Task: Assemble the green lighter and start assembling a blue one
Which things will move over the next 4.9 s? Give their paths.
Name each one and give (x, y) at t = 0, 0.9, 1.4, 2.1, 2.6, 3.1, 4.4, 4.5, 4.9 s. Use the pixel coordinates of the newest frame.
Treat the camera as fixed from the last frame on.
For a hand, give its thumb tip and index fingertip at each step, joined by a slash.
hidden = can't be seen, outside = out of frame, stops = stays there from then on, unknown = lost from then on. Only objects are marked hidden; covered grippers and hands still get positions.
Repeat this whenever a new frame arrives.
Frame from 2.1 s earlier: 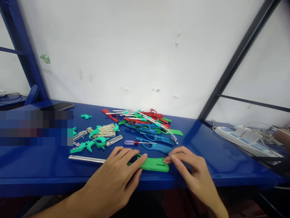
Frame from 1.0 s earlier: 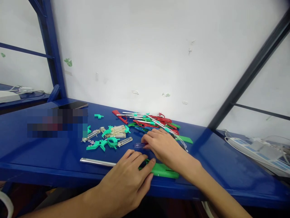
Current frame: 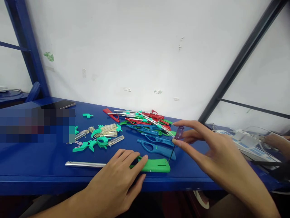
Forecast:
small purple-handled screwdriver: (176, 141) (173, 140) (172, 139) (172, 139) (172, 138) (174, 139) (171, 138) (172, 140) (177, 146)
right hand: (176, 138)/(173, 127) (173, 135)/(168, 124) (172, 135)/(167, 123) (172, 135)/(166, 122) (171, 135)/(167, 121) (172, 135)/(168, 123) (165, 135)/(166, 125) (164, 138)/(165, 124) (178, 130)/(172, 133)

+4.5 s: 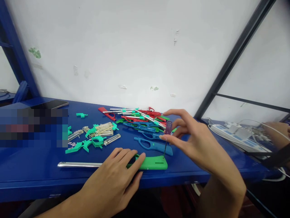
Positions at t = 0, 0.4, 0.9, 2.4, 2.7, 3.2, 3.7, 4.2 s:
green lighter with metal barrel: (132, 162) (133, 162) (132, 162) (130, 162) (127, 162) (121, 167) (105, 169) (103, 169)
small purple-handled screwdriver: (167, 136) (172, 142) (173, 141) (172, 141) (167, 140) (165, 144) (161, 149) (162, 150)
left hand: (140, 169)/(148, 157) (140, 169)/(147, 157) (139, 169)/(147, 157) (142, 169)/(147, 156) (145, 171)/(144, 158) (135, 175)/(150, 165) (145, 176)/(147, 165) (145, 175)/(147, 164)
right hand: (160, 134)/(161, 120) (173, 126)/(168, 129) (174, 128)/(171, 127) (165, 129)/(171, 134) (160, 125)/(164, 133) (158, 131)/(164, 135) (154, 142)/(162, 144) (156, 143)/(158, 147)

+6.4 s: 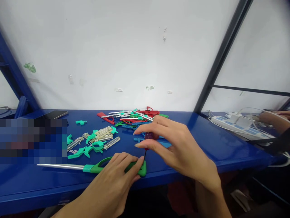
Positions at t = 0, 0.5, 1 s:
right hand: (139, 143)/(134, 136) (131, 140)/(132, 137) (150, 131)/(131, 128)

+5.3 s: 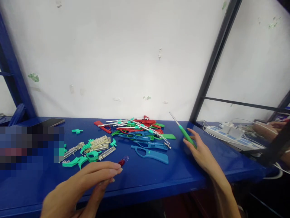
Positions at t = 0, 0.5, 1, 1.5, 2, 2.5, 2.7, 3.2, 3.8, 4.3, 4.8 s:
green lighter with metal barrel: (186, 134) (186, 136) (194, 142) stops
small purple-handled screwdriver: hidden (127, 162) (128, 161) (121, 149) stops
blue lighter shell half: (151, 154) (151, 154) (151, 154) (151, 154) (151, 160) (149, 166) (143, 169) (142, 172) (144, 172) (144, 172) (143, 165)
blue lighter shell half: (152, 145) (152, 145) (152, 145) (152, 145) (152, 145) (152, 145) (152, 145) (152, 145) (151, 146) (152, 151) (158, 151)
right hand: (185, 138)/(187, 130) (185, 138)/(188, 129) (195, 138)/(190, 135) (176, 145)/(175, 143) (157, 166)/(153, 157) (160, 168)/(152, 166) (158, 169)/(145, 167) (155, 159)/(146, 158) (154, 158)/(147, 148) (155, 156)/(150, 151) (162, 154)/(157, 155)

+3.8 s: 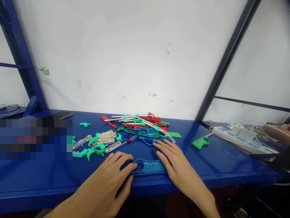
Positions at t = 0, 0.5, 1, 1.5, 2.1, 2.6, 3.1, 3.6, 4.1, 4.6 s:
blue lighter shell half: (149, 167) (150, 167) (149, 160) (138, 147) stops
blue lighter shell half: (156, 142) (157, 147) (164, 148) (151, 162) (147, 161) stops
metal barrel with teal collar and wires: (156, 128) (156, 128) (156, 128) (156, 128) (156, 128) (156, 128) (157, 128) (158, 123) (115, 161) (116, 156)
left hand: (128, 174)/(140, 167) (128, 175)/(142, 166) (128, 173)/(138, 159) (127, 169)/(140, 152) (110, 154)/(116, 150) (106, 146)/(110, 144) (103, 145)/(107, 142) (102, 152)/(111, 146) (116, 165)/(130, 157) (118, 156)/(126, 155)
right hand: (160, 154)/(153, 145) (160, 153)/(155, 147) (167, 151)/(162, 152) (160, 165)/(154, 169) (157, 168)/(151, 164) (172, 147)/(168, 143) (159, 132)/(160, 130) (164, 124)/(161, 124) (130, 160)/(120, 149) (147, 164)/(144, 156)

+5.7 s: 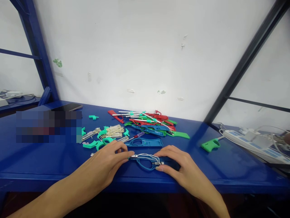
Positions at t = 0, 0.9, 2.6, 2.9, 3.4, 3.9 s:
left hand: (121, 156)/(135, 157) (116, 158)/(133, 159) (100, 134)/(106, 134) (97, 140)/(100, 135) (103, 146)/(105, 150) (107, 146)/(109, 149)
right hand: (155, 166)/(153, 159) (158, 160)/(153, 159) (156, 166)/(161, 167) (157, 163)/(161, 167) stops

